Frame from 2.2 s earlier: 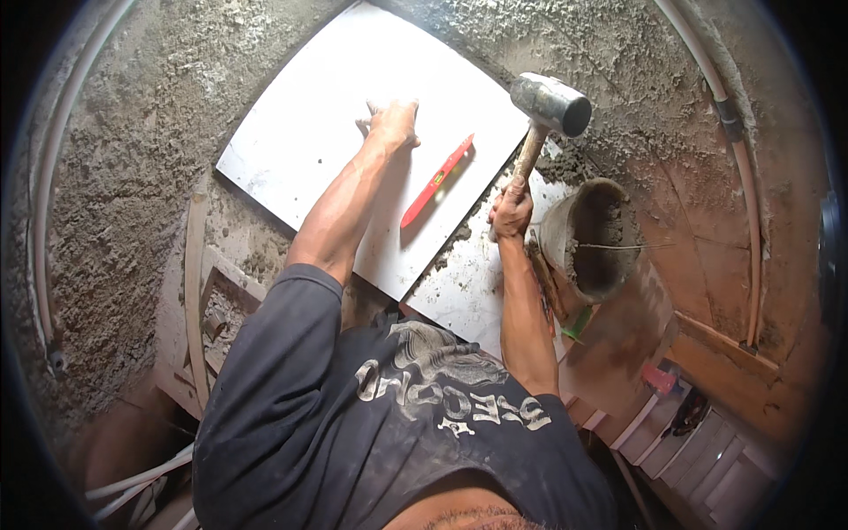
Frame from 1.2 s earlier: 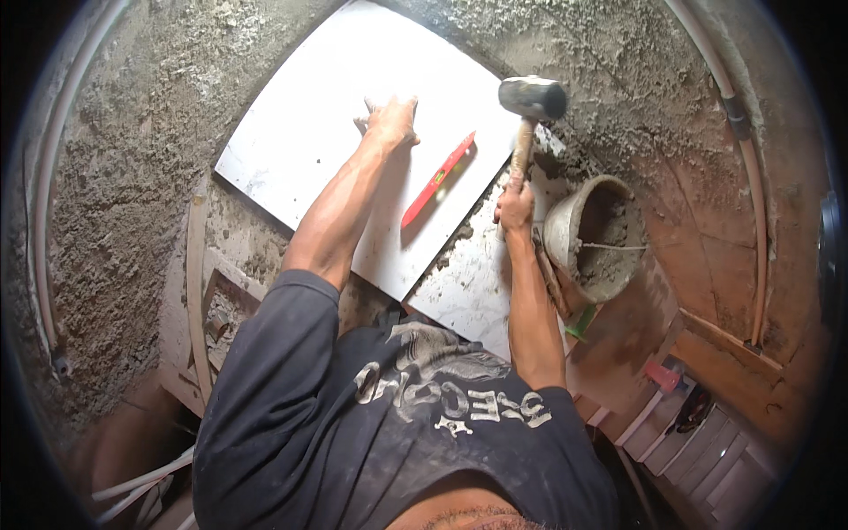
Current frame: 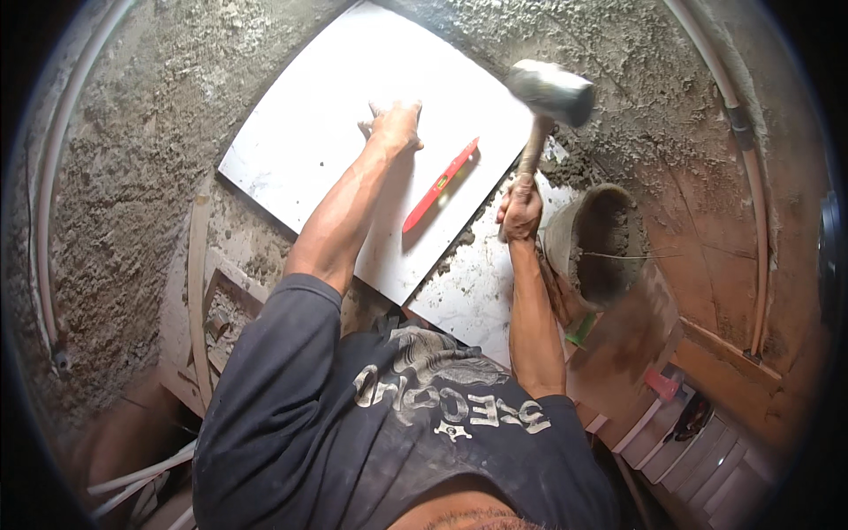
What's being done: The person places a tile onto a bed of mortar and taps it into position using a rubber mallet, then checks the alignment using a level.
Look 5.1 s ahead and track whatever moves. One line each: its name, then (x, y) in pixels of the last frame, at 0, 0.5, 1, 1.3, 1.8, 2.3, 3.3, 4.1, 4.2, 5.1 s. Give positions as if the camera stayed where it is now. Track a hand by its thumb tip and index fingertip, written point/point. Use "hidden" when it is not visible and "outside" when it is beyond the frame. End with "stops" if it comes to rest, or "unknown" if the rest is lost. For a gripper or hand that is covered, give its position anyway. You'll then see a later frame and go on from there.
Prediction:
rubber mallet with wooden handle: (545, 119) (523, 138) (533, 142) (528, 138) (553, 133) (540, 144) (522, 71) (482, 25) (457, 48) (529, 111)
right hand: (526, 176)/(508, 190) (516, 192)/(511, 206) (513, 195)/(512, 197) (509, 191)/(512, 195) (522, 185)/(512, 191) (520, 202)/(516, 216) (506, 124)/(510, 134) (480, 81)/(487, 92) (473, 94)/(488, 108) (519, 168)/(519, 179)

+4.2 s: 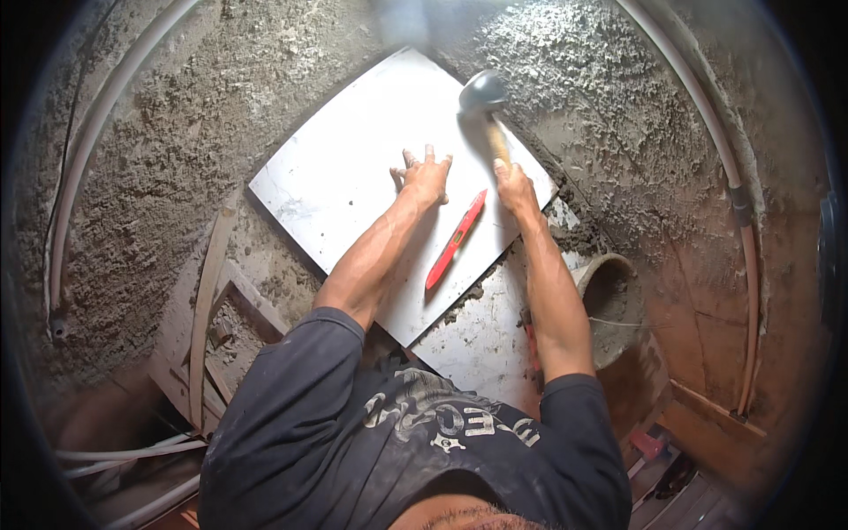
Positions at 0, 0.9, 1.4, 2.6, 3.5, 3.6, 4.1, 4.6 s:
rubber mallet with wooden handle: (488, 113) (546, 180) (566, 269) (516, 341) (562, 199) (522, 188) (545, 171) (542, 141)
left hand: (441, 205)/(448, 159) (442, 203)/(446, 161) (454, 232)/(438, 205) (440, 189)/(436, 169) stops
right hand: (497, 159)/(508, 172) (531, 234)/(529, 244) (538, 327)/(524, 338) (497, 390)/(494, 402) (539, 256)/(539, 258) (526, 244)/(527, 251) (529, 227)/(530, 234) (525, 205)/(526, 210)

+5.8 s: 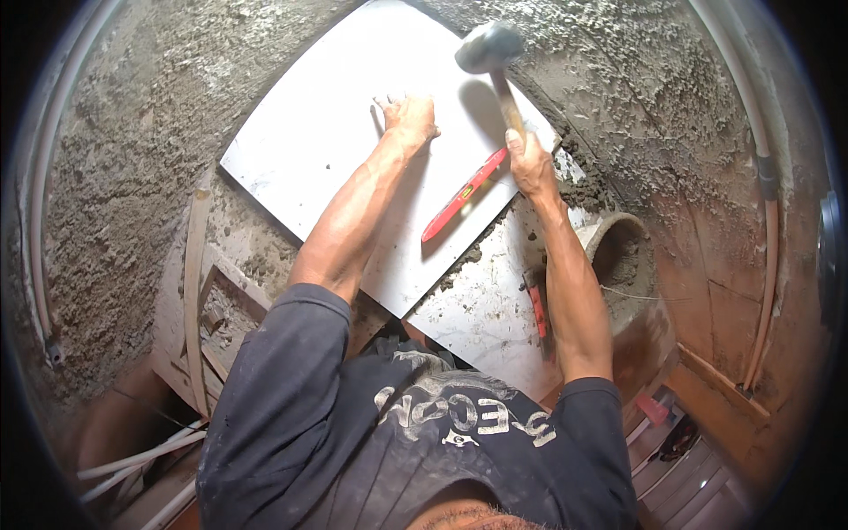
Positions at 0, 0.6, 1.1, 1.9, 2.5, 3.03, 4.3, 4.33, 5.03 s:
rubber mallet with wooden handle: (497, 72) (540, 93) (547, 143) (543, 157) (565, 151) (561, 165) (574, 190) (565, 190) (515, 155)
red spirit level: (465, 193) (465, 193) (465, 193) (465, 193) (465, 193) (465, 193) (427, 233) (421, 236) (409, 256)
left hand: (433, 134)/(422, 117) (434, 132)/(422, 114) (434, 133)/(423, 115) (434, 129)/(422, 113) (432, 128)/(422, 112) (434, 129)/(421, 114) (397, 269)/(394, 245) (396, 274)/(391, 249) (361, 270)/(355, 251)
right hand: (511, 133)/(520, 144) (537, 159)/(537, 169) (540, 203)/(541, 212) (540, 209)/(540, 218) (543, 211)/(543, 221) (538, 227)/(541, 235) (535, 263)/(535, 266) (527, 261)/(529, 263) (513, 209)/(520, 215)

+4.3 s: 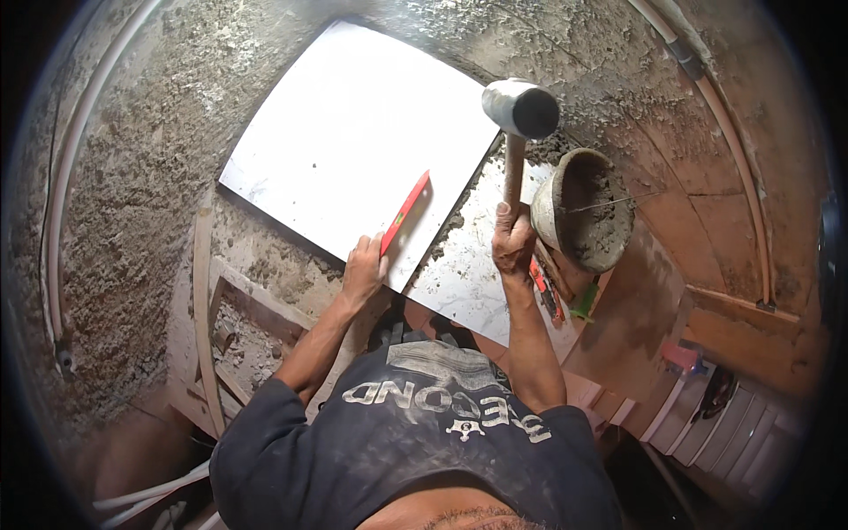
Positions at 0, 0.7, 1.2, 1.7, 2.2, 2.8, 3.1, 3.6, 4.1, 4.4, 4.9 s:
rubber mallet with wooden handle: (517, 136) (470, 126) (488, 96) (496, 106) (488, 115) (506, 261) (504, 257) (502, 266) (507, 275) stops
red spirit level: (404, 212) (395, 229) (395, 229) (395, 229) (395, 229) (394, 214) (349, 215) (349, 226) stops
left hand: (389, 255)/(381, 233) (356, 253)/(348, 240) (357, 261)/(349, 247) (355, 254)/(348, 242) (372, 283)/(357, 267) (392, 230)/(386, 226) (360, 213)/(349, 218) (308, 248)/(303, 249) (307, 234)/(293, 226) (305, 227)/(291, 220) (303, 226)/(289, 218)
right hand: (501, 206)/(505, 212) (480, 170)/(490, 179) (490, 139)/(501, 152) (489, 163)/(499, 169) (496, 183)/(494, 199) (513, 317)/(518, 318) (512, 314)/(515, 315) (512, 320)/(517, 318) (518, 328)/(523, 333) stops

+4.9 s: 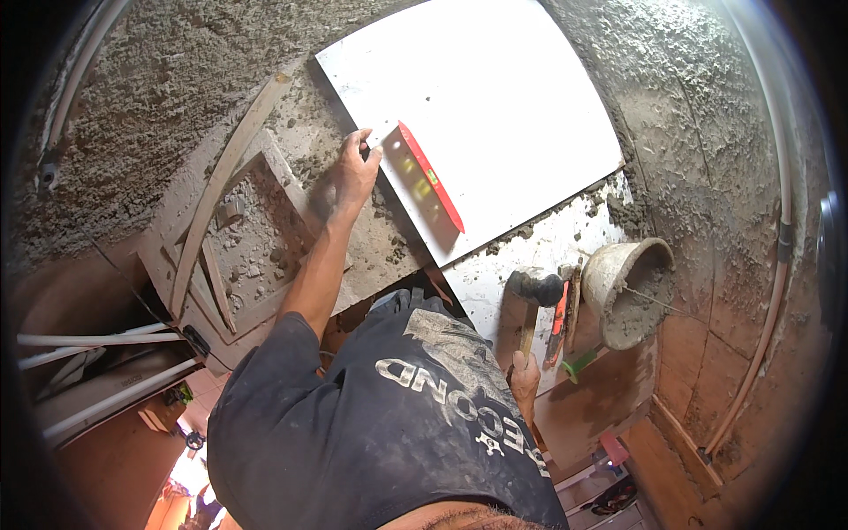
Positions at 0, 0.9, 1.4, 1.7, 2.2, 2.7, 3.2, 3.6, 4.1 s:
left hand: (378, 149)/(368, 132) (381, 148)/(375, 125) (383, 143)/(374, 118) (382, 143)/(375, 117) (388, 129)/(401, 111) (395, 124)/(402, 113) stops

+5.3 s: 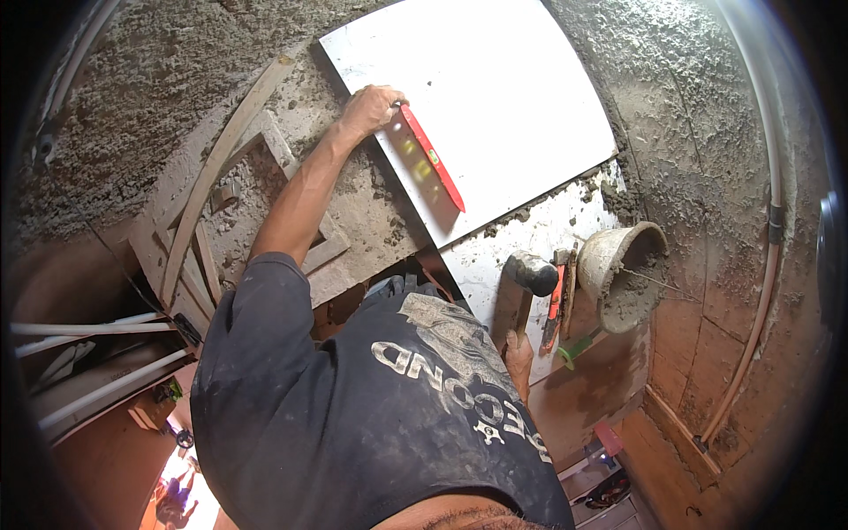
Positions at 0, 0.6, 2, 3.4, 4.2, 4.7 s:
rubber mallet with wooden handle: (529, 293) (530, 294) (478, 84) (469, 61) (542, 22) (527, 18)
left hand: (396, 108)/(408, 100) (396, 108)/(404, 99) (386, 108)/(387, 86) (386, 115)/(385, 88) (389, 116)/(390, 93) (391, 116)/(393, 92)
right hand: (509, 330)/(511, 340) (511, 331)/(512, 338) (502, 159)/(510, 169) (493, 130)/(500, 137) (531, 71)/(525, 90) (524, 68)/(524, 84)

